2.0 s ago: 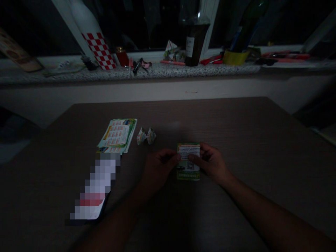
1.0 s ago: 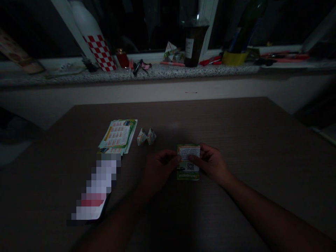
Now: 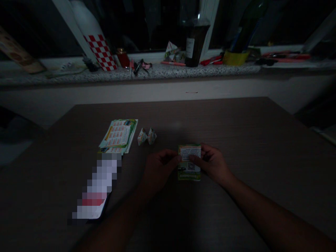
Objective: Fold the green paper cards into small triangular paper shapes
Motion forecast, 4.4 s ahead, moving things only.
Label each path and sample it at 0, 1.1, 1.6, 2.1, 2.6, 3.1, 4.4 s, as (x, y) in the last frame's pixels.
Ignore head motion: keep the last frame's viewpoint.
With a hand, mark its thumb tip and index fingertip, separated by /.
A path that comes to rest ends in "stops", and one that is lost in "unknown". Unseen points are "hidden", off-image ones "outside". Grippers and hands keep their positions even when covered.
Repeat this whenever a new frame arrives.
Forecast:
green and white printed paper card: (189, 162) (190, 163) (189, 163) (187, 161) (184, 160) (180, 160) (180, 162)
left hand: (181, 157)/(180, 158) (181, 157)/(180, 158) (181, 157)/(180, 158) (179, 155)/(179, 157) (176, 153)/(176, 154) (172, 153)/(173, 155) (172, 154)/(173, 155)
right hand: (189, 157)/(189, 153) (189, 157)/(189, 153) (189, 157)/(189, 153) (188, 157)/(188, 151) (188, 157)/(185, 149) (192, 153)/(192, 141) (191, 174)/(187, 144)

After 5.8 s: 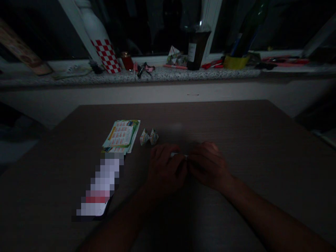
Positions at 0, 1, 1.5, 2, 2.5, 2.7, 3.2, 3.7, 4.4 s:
green and white printed paper card: (181, 156) (184, 155) (186, 156) (189, 156) (188, 153) (181, 148) (182, 153) (183, 158) (188, 157)
left hand: (184, 161)/(185, 159) (171, 152)/(171, 155) (178, 158)/(180, 155) (183, 163)/(185, 165) (182, 163)/(183, 162) (191, 171)/(191, 159) (182, 160)/(183, 159) (178, 155)/(176, 160) (185, 162)/(185, 165)
right hand: (190, 164)/(188, 161) (193, 165)/(192, 164) (195, 161)/(194, 161) (199, 154)/(200, 155) (192, 159)/(188, 157) (191, 161)/(185, 154) (190, 162)/(184, 157) (189, 165)/(184, 160) (195, 156)/(193, 154)

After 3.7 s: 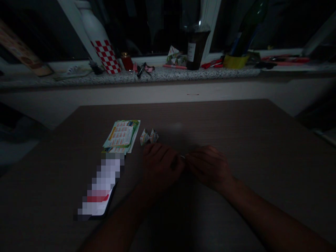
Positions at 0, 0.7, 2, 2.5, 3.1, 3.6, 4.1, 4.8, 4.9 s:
green and white printed paper card: (183, 157) (188, 157) (193, 158) (189, 162) (189, 166) stops
left hand: (178, 155)/(176, 160) (185, 162)/(185, 164) (185, 167)/(185, 164) (182, 158)/(179, 155) (186, 162)/(183, 156) (185, 162)/(186, 161) (188, 162)/(186, 158) (186, 162)/(187, 162) (187, 162)/(187, 163)
right hand: (188, 164)/(184, 160) (195, 156)/(192, 154) (195, 155)/(193, 151) (193, 157)/(189, 155) (193, 158)/(193, 158) (194, 159)/(192, 157) (195, 159)/(195, 160) stops

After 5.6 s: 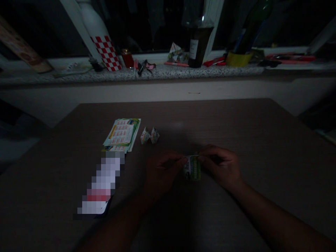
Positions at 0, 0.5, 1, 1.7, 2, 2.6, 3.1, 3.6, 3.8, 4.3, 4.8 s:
green and white printed paper card: (192, 167) (193, 172) (189, 168) (190, 170) (190, 172) (191, 173) (191, 169) (198, 163) (195, 166) (193, 165) (195, 163)
left hand: (186, 160)/(187, 160) (190, 170)/(194, 172) (183, 166)/(188, 166) (185, 165)/(188, 164) (185, 163)/(186, 163) (187, 168)/(190, 168) (186, 164)/(187, 164) (186, 163)/(187, 159) (187, 164)/(189, 163) (186, 163)/(187, 165) (190, 168)/(190, 161)
right hand: (199, 157)/(200, 159) (198, 169)/(195, 166) (208, 158)/(209, 160) (198, 165)/(193, 165) (198, 164)/(195, 165) (195, 169)/(193, 167) (199, 164)/(195, 164) (208, 153)/(205, 154) (203, 158)/(200, 159) (201, 155)/(200, 158) (201, 150)/(201, 153)

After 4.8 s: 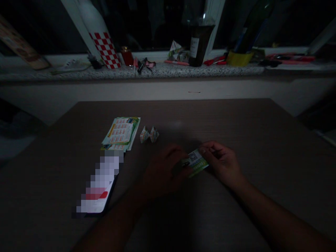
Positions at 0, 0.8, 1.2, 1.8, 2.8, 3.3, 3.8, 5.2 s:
green and white printed paper card: (195, 162) (188, 160) (186, 156) (184, 157) (186, 159) (185, 161) (185, 159) (187, 159)
left hand: (189, 168)/(189, 160) (183, 155)/(187, 159) (183, 161)/(183, 153) (186, 165)/(187, 167) (181, 174)/(186, 175) (176, 172)/(182, 173) (179, 162)/(178, 163) (180, 157)/(178, 159)
right hand: (201, 149)/(200, 152) (200, 154)/(198, 155) (199, 153)/(198, 155) (194, 158)/(196, 162) (194, 165)/(189, 164) (191, 168)/(185, 163) (190, 168)/(185, 163) (189, 167)/(182, 158)

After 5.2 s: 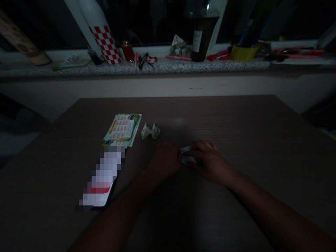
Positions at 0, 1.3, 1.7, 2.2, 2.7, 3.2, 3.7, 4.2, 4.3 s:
left hand: (181, 154)/(179, 156) (186, 161)/(179, 155) (180, 159)/(176, 155) (170, 157)/(174, 156) (175, 163)/(181, 158) (180, 157)/(180, 157) (185, 159)/(185, 160) (190, 164)/(188, 166) (191, 165)/(188, 167)
right hand: (189, 164)/(183, 155) (190, 165)/(183, 155) (190, 165)/(183, 155) (191, 165)/(183, 155) (192, 167)/(183, 156) (193, 159)/(190, 159) (196, 161)/(193, 162) (194, 168)/(193, 171) (194, 169)/(194, 173)

